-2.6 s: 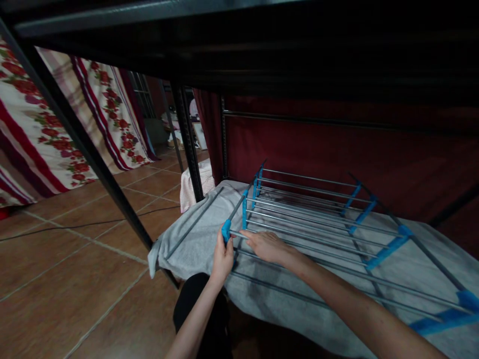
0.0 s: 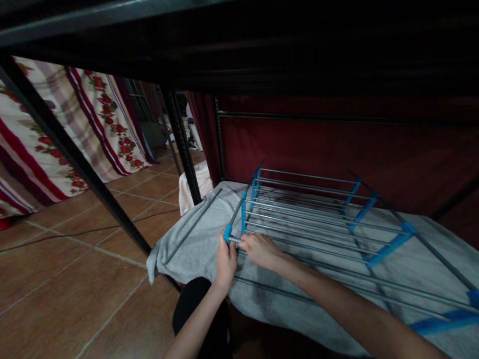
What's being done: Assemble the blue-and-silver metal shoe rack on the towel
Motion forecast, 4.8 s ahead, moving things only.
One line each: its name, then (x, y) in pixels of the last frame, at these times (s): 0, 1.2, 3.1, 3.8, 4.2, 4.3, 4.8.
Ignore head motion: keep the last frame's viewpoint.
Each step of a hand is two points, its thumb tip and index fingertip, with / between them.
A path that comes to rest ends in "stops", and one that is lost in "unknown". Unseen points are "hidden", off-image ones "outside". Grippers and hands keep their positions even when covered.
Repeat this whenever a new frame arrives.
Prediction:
blue-and-silver metal shoe rack: (314, 239) (311, 238) (306, 230) stops
left hand: (233, 241)/(229, 229) (236, 251)/(236, 246) (233, 245)/(233, 244) (234, 245)/(233, 238) (234, 246)/(234, 241) stops
right hand: (240, 244)/(242, 249) (249, 259)/(241, 248) (228, 246)/(229, 241) (232, 244)/(230, 244) stops

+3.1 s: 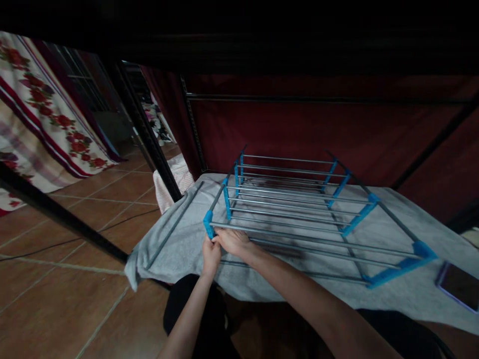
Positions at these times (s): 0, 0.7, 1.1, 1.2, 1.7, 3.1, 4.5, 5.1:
left hand: (219, 238)/(219, 237) (220, 239)/(219, 232) (220, 240)/(221, 234) (220, 239)/(220, 235) (220, 239)/(220, 238) (215, 225)/(215, 223) (218, 228)/(218, 222) (220, 232)/(216, 221)
right hand: (214, 241)/(214, 236) (219, 238)/(216, 238) (218, 240)/(214, 238) (218, 240)/(214, 238) (218, 239)/(214, 237) (224, 240)/(213, 232) (228, 230)/(223, 229) (225, 234)/(218, 225)

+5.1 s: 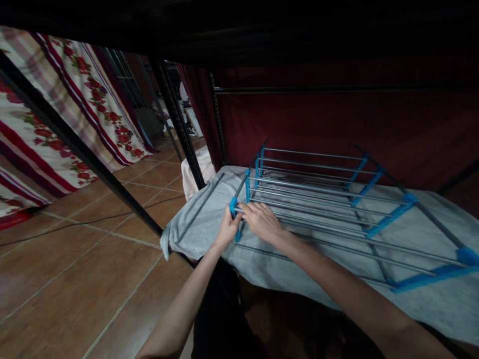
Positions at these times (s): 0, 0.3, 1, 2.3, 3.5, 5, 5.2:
blue-and-silver metal shoe rack: (313, 210) (312, 210) (306, 207) (306, 208) (303, 208) (312, 205) (312, 207)
left hand: (240, 215)/(237, 206) (232, 240)/(232, 229) (237, 245)/(242, 235) (240, 242)/(241, 237) (242, 242)/(244, 237) (246, 221)/(243, 218) (245, 222)/(243, 219)
right hand: (245, 217)/(239, 209) (261, 254)/(253, 247) (248, 246)/(243, 241) (245, 245)/(240, 242) (245, 245)/(241, 242) (301, 243)/(291, 233) (299, 239)/(293, 230)

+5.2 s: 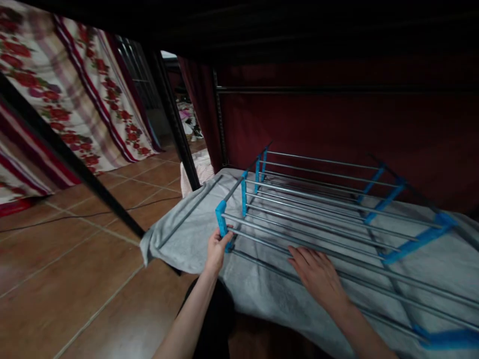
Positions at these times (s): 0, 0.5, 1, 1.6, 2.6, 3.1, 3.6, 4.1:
blue-and-silver metal shoe rack: (313, 221) (309, 220) (303, 220) (302, 223) (303, 225) (302, 224) (303, 215) (300, 214)
right hand: (295, 261)/(289, 249) (294, 262)/(289, 250) (245, 240)/(243, 231) (222, 234)/(226, 227) (221, 232)/(225, 229) (222, 232)/(226, 228) (220, 231)/(227, 226) (219, 232)/(228, 225)

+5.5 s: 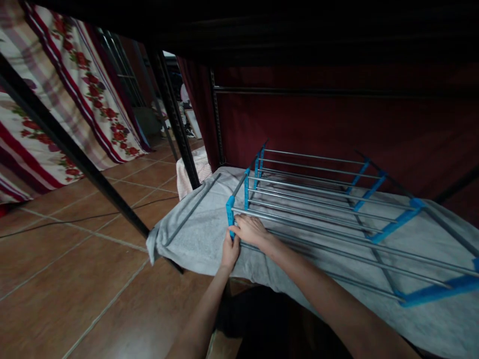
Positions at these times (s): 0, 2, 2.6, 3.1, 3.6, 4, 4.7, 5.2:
blue-and-silver metal shoe rack: (311, 214) (316, 212) (317, 214) (317, 213) stops
left hand: (238, 236)/(236, 228) (239, 206)/(238, 214) (239, 203)/(239, 208) (242, 203)/(245, 206) (242, 203)/(245, 206) (244, 203)/(244, 205) (242, 209)/(234, 194) (240, 213)/(236, 194)

